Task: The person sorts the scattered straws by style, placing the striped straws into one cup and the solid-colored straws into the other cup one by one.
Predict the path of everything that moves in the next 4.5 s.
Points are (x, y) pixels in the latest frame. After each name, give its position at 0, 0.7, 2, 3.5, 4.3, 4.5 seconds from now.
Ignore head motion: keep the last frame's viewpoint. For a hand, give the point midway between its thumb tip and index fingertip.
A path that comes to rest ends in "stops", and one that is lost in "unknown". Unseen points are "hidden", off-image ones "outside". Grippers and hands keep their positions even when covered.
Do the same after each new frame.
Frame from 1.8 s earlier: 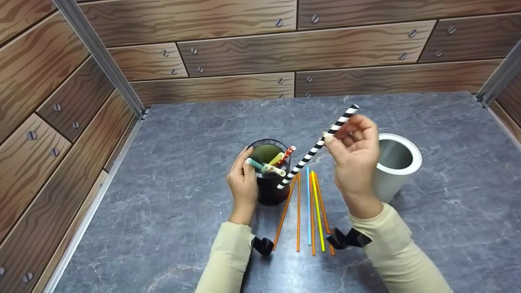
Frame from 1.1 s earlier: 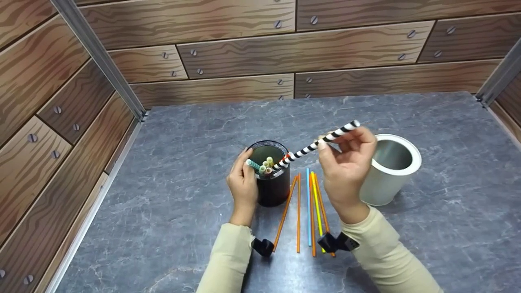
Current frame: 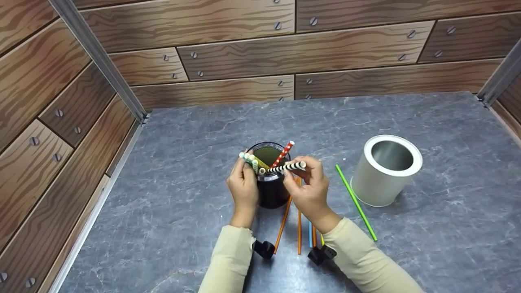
left hand: (257, 161) (258, 160) (258, 159) (247, 184) (274, 216) (284, 219)
right hand: (299, 170) (292, 172) (305, 177) (399, 148) (418, 146) (414, 146)

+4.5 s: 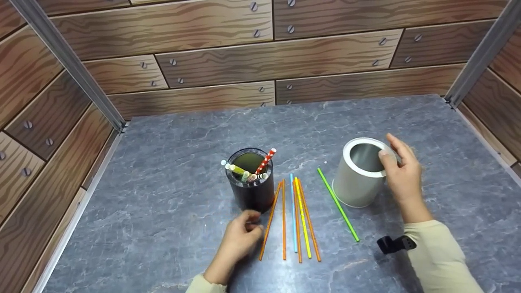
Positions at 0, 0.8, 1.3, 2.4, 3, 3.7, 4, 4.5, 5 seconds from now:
orange straw: (284, 220) (284, 220) (296, 220) (299, 218) (304, 215) (315, 195) (323, 181) (346, 155) (346, 145)
orange straw: (271, 221) (289, 222) (295, 222) (296, 220) (306, 220) stops
left hand: (269, 224) (295, 217) (301, 203) (302, 203) (307, 195) (325, 172) (334, 164) (352, 147) (348, 138)

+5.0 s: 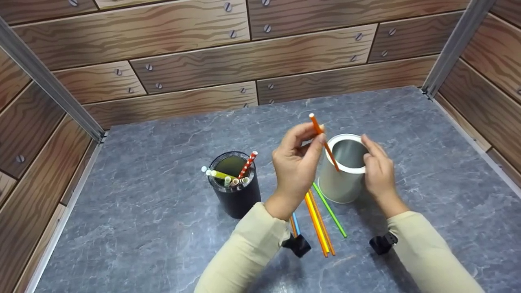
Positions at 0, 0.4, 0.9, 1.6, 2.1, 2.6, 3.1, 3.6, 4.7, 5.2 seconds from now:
orange straw: (325, 143) (326, 143) (333, 150) (337, 153) (340, 152) (340, 152) (364, 165) stops
left hand: (327, 136) (327, 137) (336, 149) (343, 158) (343, 159) (343, 160) (316, 171) (293, 189) (295, 197) (299, 197)

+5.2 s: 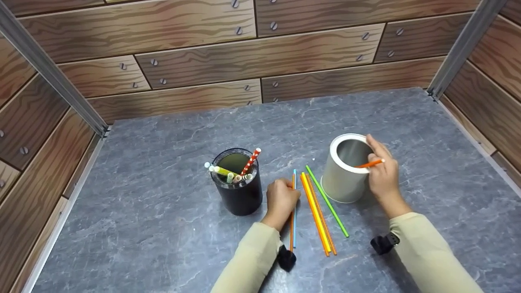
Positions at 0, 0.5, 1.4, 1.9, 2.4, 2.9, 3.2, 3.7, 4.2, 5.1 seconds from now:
orange straw: (292, 215) (295, 213) (304, 190) (306, 176) (306, 157) (314, 150) (320, 149) (327, 154) (334, 155) (340, 158)
left hand: (301, 195) (302, 189) (307, 167) (308, 157) (304, 149) (310, 150) (315, 150) (325, 155) (334, 156) (343, 159)

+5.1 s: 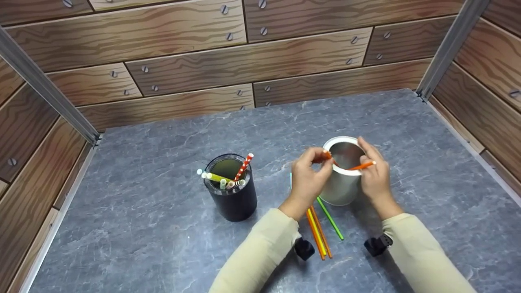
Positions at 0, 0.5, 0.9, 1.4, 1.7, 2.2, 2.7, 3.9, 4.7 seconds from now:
light blue straw: (291, 179) (291, 179) (291, 179) (291, 179) (291, 179) (294, 213) (291, 211) (280, 211) (285, 204)
left hand: (335, 161) (334, 163) (320, 168) (304, 177) (300, 183) (299, 187) (296, 190) (297, 188) (301, 182)

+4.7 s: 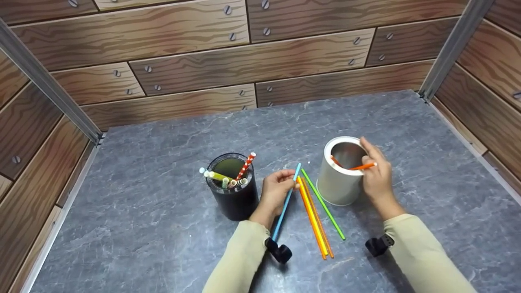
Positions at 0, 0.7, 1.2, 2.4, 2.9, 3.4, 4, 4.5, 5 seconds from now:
light blue straw: (287, 203) (296, 196) (302, 189) (299, 159) (299, 149) (309, 148) (323, 155) (331, 158) (337, 159)
left hand: (303, 182) (309, 168) (311, 163) (298, 139) (288, 140) (297, 145) (318, 153) (328, 156) (332, 159)

